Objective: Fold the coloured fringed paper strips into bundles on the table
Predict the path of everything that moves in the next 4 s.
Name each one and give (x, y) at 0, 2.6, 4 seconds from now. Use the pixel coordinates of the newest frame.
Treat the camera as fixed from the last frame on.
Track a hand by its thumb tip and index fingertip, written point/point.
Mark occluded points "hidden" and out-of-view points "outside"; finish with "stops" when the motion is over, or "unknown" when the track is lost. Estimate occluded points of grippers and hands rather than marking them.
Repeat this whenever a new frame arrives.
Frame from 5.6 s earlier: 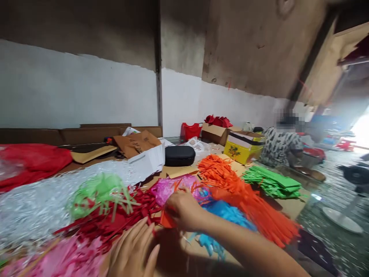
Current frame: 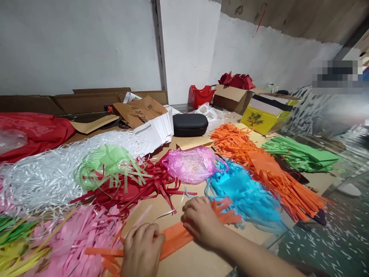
left hand: (155, 241)/(163, 241) (153, 237)/(150, 244) (159, 240)/(157, 241)
right hand: (185, 229)/(185, 223) (188, 221)/(190, 221) (185, 224)/(189, 223)

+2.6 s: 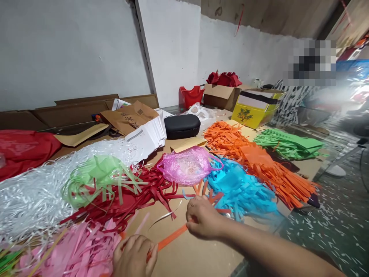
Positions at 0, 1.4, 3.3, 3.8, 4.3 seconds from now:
orange fringed paper strip: (172, 236) (174, 235) outside outside (149, 269)
left hand: (154, 245)/(152, 253) (160, 248)/(158, 249) unknown
right hand: (189, 223)/(190, 223) (186, 227)/(189, 225) outside (172, 268)/(176, 260) (185, 165)/(188, 163)

